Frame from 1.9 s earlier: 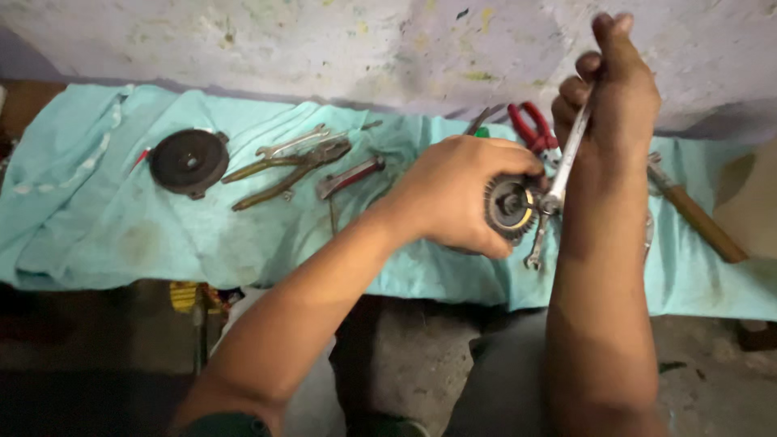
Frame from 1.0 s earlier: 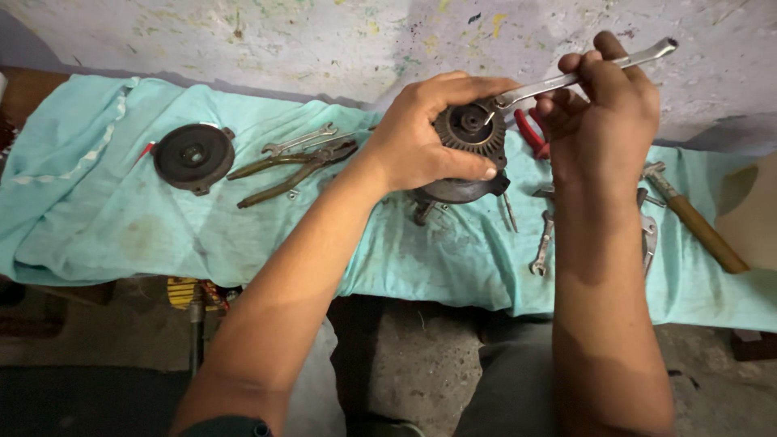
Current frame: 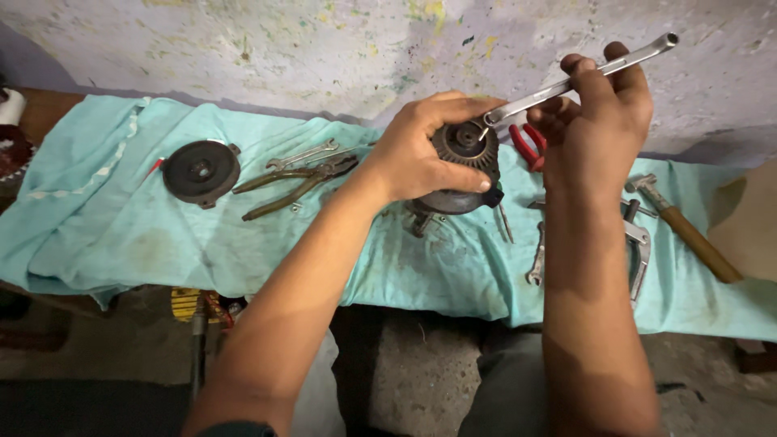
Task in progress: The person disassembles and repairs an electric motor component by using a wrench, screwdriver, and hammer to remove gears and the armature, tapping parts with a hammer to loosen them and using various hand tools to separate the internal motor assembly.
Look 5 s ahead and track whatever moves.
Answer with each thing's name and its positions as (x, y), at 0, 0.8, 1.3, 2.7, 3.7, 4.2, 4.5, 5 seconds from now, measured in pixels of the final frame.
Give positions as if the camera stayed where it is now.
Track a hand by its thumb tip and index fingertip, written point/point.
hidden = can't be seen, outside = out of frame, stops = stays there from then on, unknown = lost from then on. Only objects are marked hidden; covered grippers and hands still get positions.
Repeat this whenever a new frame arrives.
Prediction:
motor armature assembly with gear: (461, 165) (468, 169) (470, 169) (406, 143) (420, 147) (428, 149) (446, 181) (464, 162)
long silver ring wrench: (579, 80) (568, 71) (568, 74) (431, 132) (373, 157) (561, 101) (527, 73) (428, 167)
small steel bolt: (483, 132) (493, 137) (497, 137) (413, 97) (431, 103) (440, 106) (462, 148) (449, 131)
left hand: (479, 189)/(504, 113) (491, 194)/(504, 118) (490, 193)/(503, 128) (434, 136)/(433, 96) (491, 169)/(508, 128) (449, 158)/(453, 105) (467, 201)/(477, 139) (474, 176)/(474, 116)
right hand: (592, 66)/(613, 43) (566, 64)/(565, 60) (565, 65)/(559, 57) (430, 284)/(465, 224) (358, 226)/(399, 151) (588, 100)/(557, 106) (567, 23)/(538, 41) (309, 320)/(309, 290)

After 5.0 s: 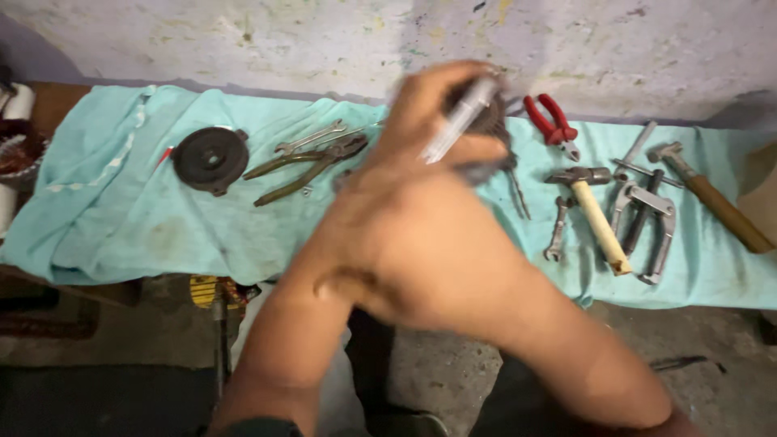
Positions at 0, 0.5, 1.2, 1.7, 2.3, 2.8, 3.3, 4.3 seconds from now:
motor armature assembly with gear: (481, 134) (443, 130) (501, 136) (472, 139) (530, 139) (476, 155) (426, 123) (471, 133)
long silver ring wrench: (447, 137) (559, 48) (482, 159) (606, 75) (449, 178) (581, 44) (459, 122) (626, 62)
small steel bolt: (465, 101) (451, 83) (471, 89) (484, 93) hidden hidden (435, 80) (491, 90)
left hand: (492, 149)/(490, 84) (465, 139)/(464, 78) (517, 168)/(524, 102) (499, 153)/(497, 84) (542, 151)/(542, 116) (500, 186)/(505, 119) (455, 134)/(448, 74) (496, 152)/(506, 92)
right hand: (329, 301)/(328, 270) (654, 22)/(645, 29) (369, 356)/(421, 313) (755, 24)/(716, 20) (394, 249)/(424, 182) outside (483, 252)/(472, 253) (649, 34)/(637, 28)

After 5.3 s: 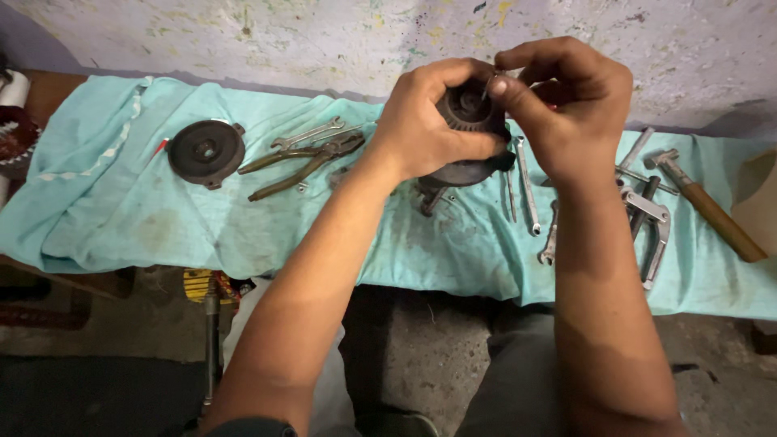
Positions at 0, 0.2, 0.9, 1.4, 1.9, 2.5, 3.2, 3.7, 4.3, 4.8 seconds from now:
motor armature assembly with gear: (465, 130) (471, 133) (459, 135) (458, 126) (464, 141) (460, 120) (462, 116) (454, 111) (436, 106) (418, 100)
small steel bolt: (488, 86) (495, 87) (520, 141) (532, 168) stops
green-handled screwdriver: (509, 177) (509, 177) (509, 177) (509, 177) (509, 177) (509, 177) (525, 146) (613, 81) (574, 96) (526, 105)
left hand: (496, 145)/(496, 88) (496, 149)/(500, 89) (488, 147)/(485, 76) (491, 139)/(460, 68) (493, 167)/(479, 70) (496, 121)/(463, 68) (498, 132)/(463, 53) (485, 129)/(451, 49) (467, 116)/(427, 52) (448, 106)/(402, 50)
right hand: (493, 75)/(510, 66) (494, 77)/(511, 60) (548, 163)/(555, 146) (511, 134)/(510, 73) (497, 154)/(497, 93) (534, 93)/(540, 84) (519, 137)/(523, 142) (646, 68)/(663, 51) (596, 87)/(624, 75) (561, 96)/(551, 84)

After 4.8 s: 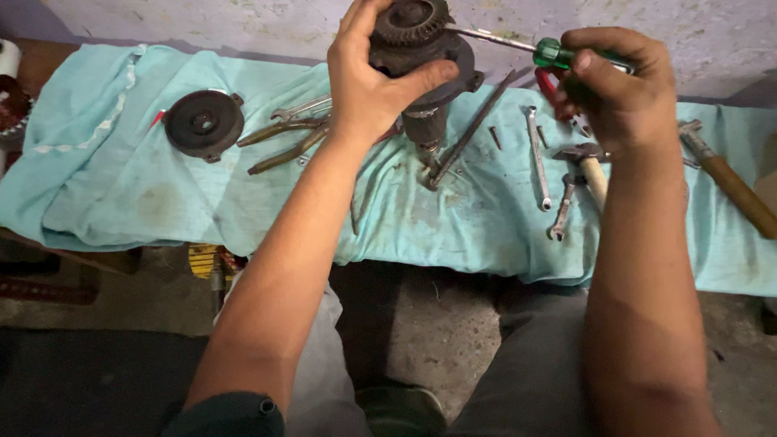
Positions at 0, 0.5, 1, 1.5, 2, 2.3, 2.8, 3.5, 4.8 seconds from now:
motor armature assembly with gear: (421, 61) (433, 65) (435, 68) (449, 76) (461, 78) (465, 80) (445, 62) (427, 96) (461, 142)
green-handled screwdriver: (543, 52) (547, 78) (595, 63) (657, 33) (541, 104) (547, 91) (483, 119) (482, 99) (581, 100)
left hand: (454, 67)/(404, 3) (465, 75)/(424, 5) (467, 83)/(429, 7) (481, 88)/(440, 13) (486, 99)/(453, 22) (490, 101)/(458, 20) (474, 57)/(423, 9) (410, 78)/(366, 47) (445, 105)/(434, 101)
right hand: (579, 54)/(568, 42) (560, 65)/(563, 101) (606, 86)/(648, 32) (701, 30)/(700, 11) (515, 116)/(509, 68) (521, 98)/(519, 80) (443, 165)/(456, 99) (461, 141)/(471, 96) (630, 50)/(598, 87)

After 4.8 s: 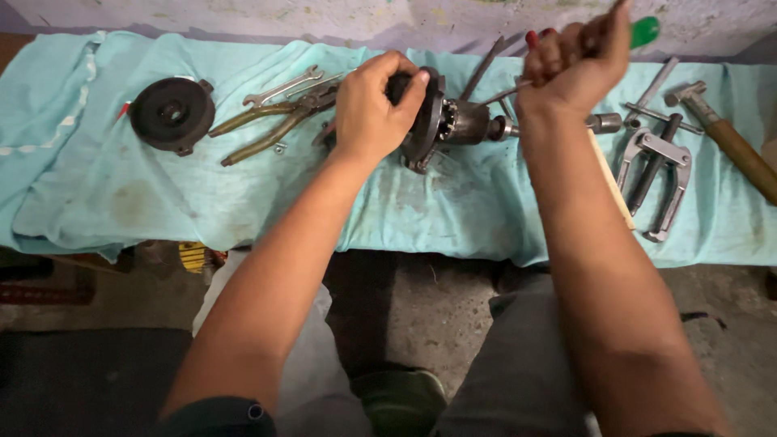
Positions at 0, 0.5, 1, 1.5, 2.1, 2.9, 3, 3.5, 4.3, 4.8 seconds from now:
green-handled screwdriver: (571, 66) (560, 60) (558, 57) (567, 61) (573, 71) (563, 70) (550, 67) (574, 68) (590, 101) (531, 119)
left hand: (424, 79)/(412, 75) (416, 77)/(407, 72) (418, 77)/(408, 72) (419, 81)/(410, 75) (417, 80)/(410, 75) (418, 80)/(411, 75) (418, 80)/(411, 75) (418, 77)/(411, 75) (454, 129)/(446, 70) (454, 113)/(447, 71)
right hand: (628, 5)/(593, 50) outside/(585, 41) outside/(577, 40) (606, 2)/(590, 46) (616, 5)/(604, 44) (605, 6)/(589, 49) (585, 7)/(571, 48) (624, 5)/(596, 40) (574, 125)/(594, 86) (517, 144)/(524, 109)

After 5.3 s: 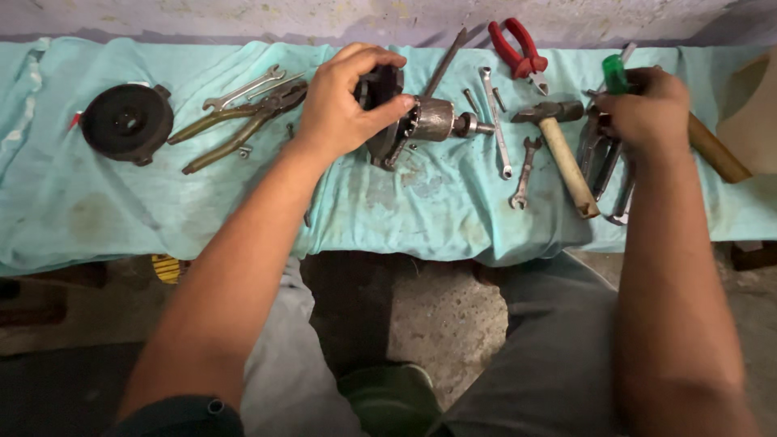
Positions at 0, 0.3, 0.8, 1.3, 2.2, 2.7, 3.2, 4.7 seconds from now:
motor armature assembly with gear: (413, 117) (413, 118) (414, 118) (390, 101) (379, 105) (382, 97) (383, 98) (374, 99)
green-handled screwdriver: (618, 87) (568, 88) stops
hammer with pale wooden handle: (566, 158) (566, 158) (566, 158) (566, 158) (566, 158) (566, 158) (551, 161) (559, 85)
left hand: (408, 103)/(399, 64) (409, 102)/(400, 64) (411, 106)/(401, 65) (357, 90)/(351, 65) (336, 82)/(332, 68) (344, 68)/(336, 59) (347, 66)/(339, 56) (334, 69)/(329, 59)
right hand: (599, 97)/(612, 81) (552, 111)/(567, 76) (494, 132)/(488, 91) (479, 103)/(480, 69) (473, 80)/(486, 66) (497, 68)/(503, 74) (545, 146)/(569, 122) (606, 32)/(609, 28)

